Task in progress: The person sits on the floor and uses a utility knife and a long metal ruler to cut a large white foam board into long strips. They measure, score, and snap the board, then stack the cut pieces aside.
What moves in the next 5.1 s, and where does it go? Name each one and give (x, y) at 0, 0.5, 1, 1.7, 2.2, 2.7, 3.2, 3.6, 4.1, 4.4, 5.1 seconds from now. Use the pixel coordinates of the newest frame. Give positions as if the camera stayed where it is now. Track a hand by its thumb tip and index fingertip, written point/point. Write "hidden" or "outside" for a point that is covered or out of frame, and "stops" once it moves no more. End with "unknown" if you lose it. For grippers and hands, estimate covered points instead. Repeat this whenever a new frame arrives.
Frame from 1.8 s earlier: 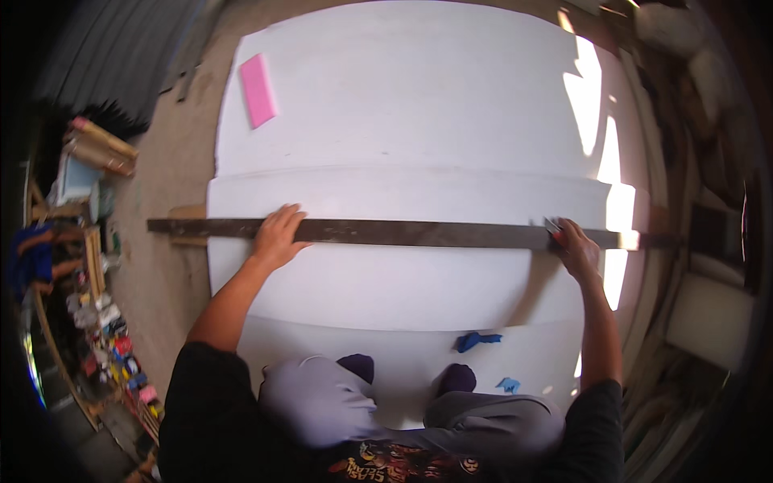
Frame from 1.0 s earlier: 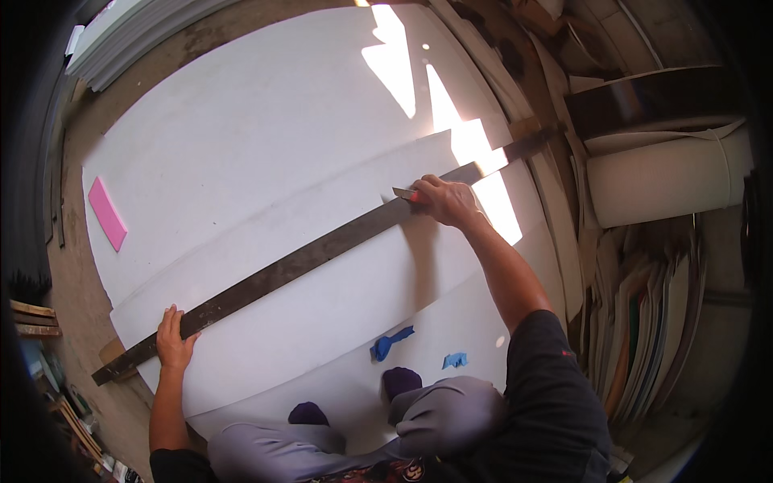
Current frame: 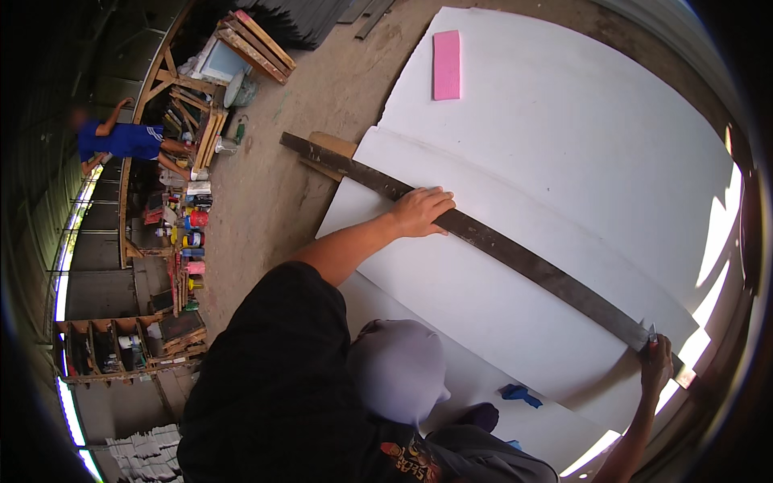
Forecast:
long dark metal ruler: (525, 262) (521, 261) (518, 266) (535, 284) (530, 308) stops
red utility knife: (653, 339) (652, 340) (652, 340) (641, 341) (640, 352) (636, 349) (639, 358) (591, 273) (571, 279) (576, 281) (392, 165)
left hand: (444, 234)/(452, 204) (443, 232)/(451, 203) (442, 234)/(449, 205) (486, 214)/(481, 176) (482, 213)/(483, 180) (486, 222)/(490, 188) (494, 229)/(498, 196) (511, 232)/(513, 199) (503, 208)/(495, 178) (332, 163)/(320, 177) (341, 161)/(332, 175)
right hand: (649, 348)/(658, 337) (654, 342)/(658, 336) (653, 345)/(657, 337) (632, 355)/(649, 339) (627, 361)/(654, 349) (626, 361)/(633, 358) (634, 371)/(640, 365) (593, 277)/(602, 271) (552, 290)/(577, 288) (556, 292)/(583, 288) (403, 176)/(399, 160)

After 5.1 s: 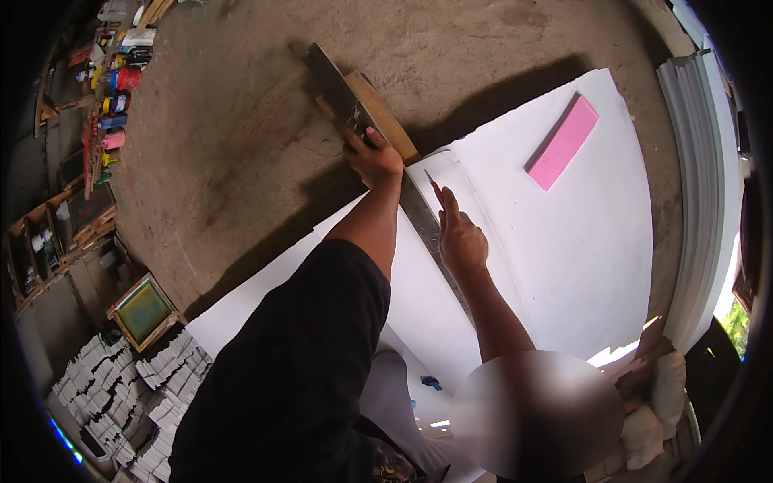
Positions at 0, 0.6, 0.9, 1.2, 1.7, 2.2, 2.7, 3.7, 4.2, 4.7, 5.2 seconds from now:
red utility knife: (437, 191) (406, 176) (400, 171) (418, 192) (460, 271) (496, 342) (514, 374) (509, 364) (509, 366) (515, 386) (523, 405)
left hand: (370, 126)/(344, 127) (366, 127)/(341, 130) (362, 124)/(336, 126) (360, 121)/(334, 123) (341, 110)/(320, 112) (317, 89)/(307, 90) (318, 76)/(304, 79) (495, 310)/(510, 294) (494, 312)/(507, 293) (495, 309)/(507, 290) (491, 303)/(505, 284)
right hand: (444, 217)/(448, 192) (420, 210)/(413, 172) (412, 204)/(408, 170) (428, 225)/(426, 199) (470, 304)/(468, 275) (505, 368)/(502, 343) (521, 392)/(520, 375) (512, 380)/(511, 366) (510, 383)/(513, 366) (515, 401)/(519, 387) (526, 420)/(526, 409)

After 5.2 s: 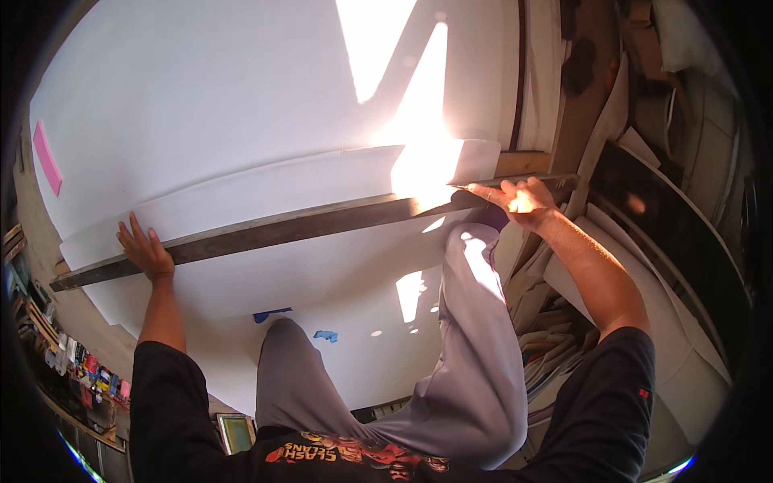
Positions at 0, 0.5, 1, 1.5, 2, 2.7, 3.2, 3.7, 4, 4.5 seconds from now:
long dark metal ruler: (236, 238) (236, 238) (236, 238) (236, 238) (229, 225) (214, 252) (210, 309) (180, 349) stops
red utility knife: (466, 187) (533, 178) (456, 152) (290, 198) (298, 204) (300, 224) (226, 195) (181, 162) (156, 165) (183, 133)
long white foam board panel: (254, 257) (254, 257) (254, 257) (254, 257) (254, 257) (254, 257) (201, 214) (197, 214) (174, 215) (139, 202)
left hand: (149, 230)/(130, 214) (149, 228)/(129, 211) (165, 218)/(143, 202) (175, 220)/(153, 199) (174, 218)/(154, 198) (208, 260)/(192, 244) (226, 289)/(220, 273) (169, 249)/(168, 247) (151, 257)/(150, 257) (114, 281)/(111, 282)
right hand: (509, 198)/(477, 187) (561, 188)/(534, 176) (459, 164)/(469, 157) (302, 205)/(303, 193) (315, 202)/(305, 194) (315, 228)/(312, 222) (236, 202)/(246, 191) (191, 175)/(200, 158) (163, 176)/(176, 162) (184, 161)/(215, 133)

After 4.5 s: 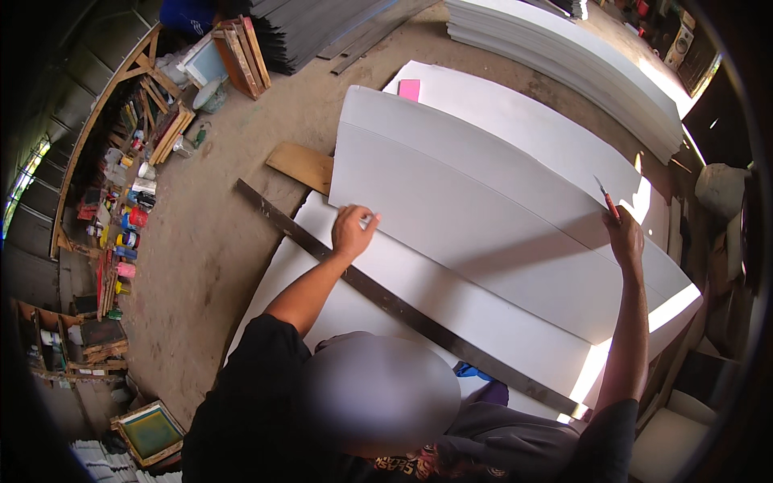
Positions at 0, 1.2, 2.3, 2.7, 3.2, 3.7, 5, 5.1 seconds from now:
red utility knife: (611, 206) (532, 171) (426, 189) (488, 218) (522, 234) (518, 237) (454, 269) (457, 267)
long white foam board panel: (495, 211) (469, 226) (465, 253) (463, 249) (431, 276) (429, 283) stops
left hand: (376, 219)/(364, 216) (352, 145)/(357, 153) (349, 169)/(357, 182) (337, 174)/(346, 189) (294, 204)/(281, 199) (387, 267)/(373, 237) (388, 283)/(371, 267) (388, 283)/(371, 266)
right hand: (607, 214)/(613, 219) (530, 191)/(536, 177) (448, 205)/(445, 188) (506, 231)/(504, 218) (534, 247)/(534, 237) (529, 250)/(529, 239) (481, 278)/(471, 264) (486, 277)/(475, 265)

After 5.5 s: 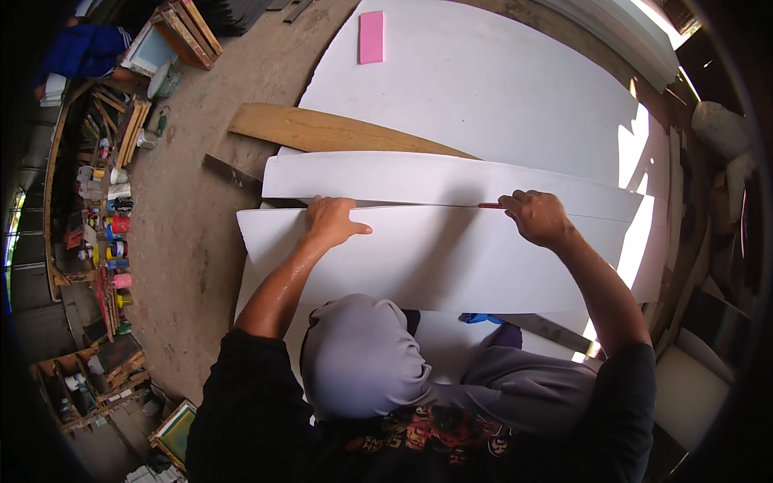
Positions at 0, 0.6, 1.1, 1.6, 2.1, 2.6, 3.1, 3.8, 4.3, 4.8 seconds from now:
red utility knife: (492, 205) (441, 209) (441, 212) (489, 212) (487, 202) (481, 217) (509, 218) (494, 206) (483, 222) (514, 224)
long white foam board panel: (423, 231) (419, 239) (415, 242) (414, 240) (422, 242) (420, 240) (411, 240) (398, 247) (392, 242) (389, 242)
left hand: (368, 232)/(349, 217) (399, 233)/(376, 223) (398, 233)/(376, 222) (393, 233)/(372, 220) (421, 231)/(401, 218) (413, 236)/(392, 222) (405, 238)/(382, 226) (428, 232)/(408, 217) (430, 240)/(410, 225) (426, 242)/(405, 227)
right hand: (515, 209)/(509, 204) (467, 216)/(460, 204) (467, 214)/(458, 208) (514, 212)/(508, 212) (506, 209)/(502, 200) (505, 221)/(497, 212) (537, 224)/(528, 219) (512, 216)/(509, 205) (512, 229)/(499, 216) (540, 232)/(535, 227)

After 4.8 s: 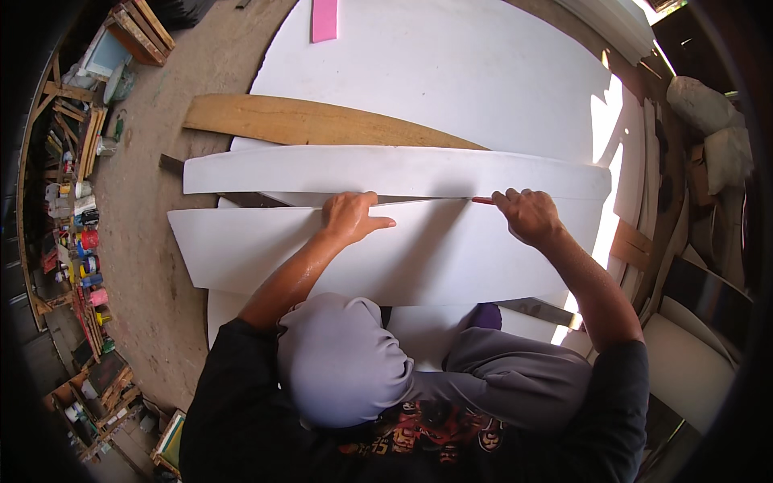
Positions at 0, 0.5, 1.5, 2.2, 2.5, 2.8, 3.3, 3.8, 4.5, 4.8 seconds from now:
red utility knife: (483, 200) (486, 186) (483, 204) (503, 192) (490, 211) (486, 214) (502, 213) (551, 221) (510, 221) (504, 220)
left hand: (392, 225)/(368, 211) (392, 212)/(371, 201) (401, 228)/(381, 213) (393, 223)/(375, 203) (407, 242)/(397, 218) (404, 242)/(395, 218) (403, 244)/(393, 220) (354, 235)/(349, 212) (425, 237)/(414, 218) (424, 237)/(414, 217)
right hand: (512, 207)/(506, 203) (507, 196)/(505, 186) (514, 212)/(505, 204) (522, 202)/(518, 192) (511, 218)/(506, 211) (506, 218)/(503, 213) (531, 221)/(523, 216) (566, 232)/(564, 224) (527, 229)/(525, 225) (521, 226)/(520, 223)

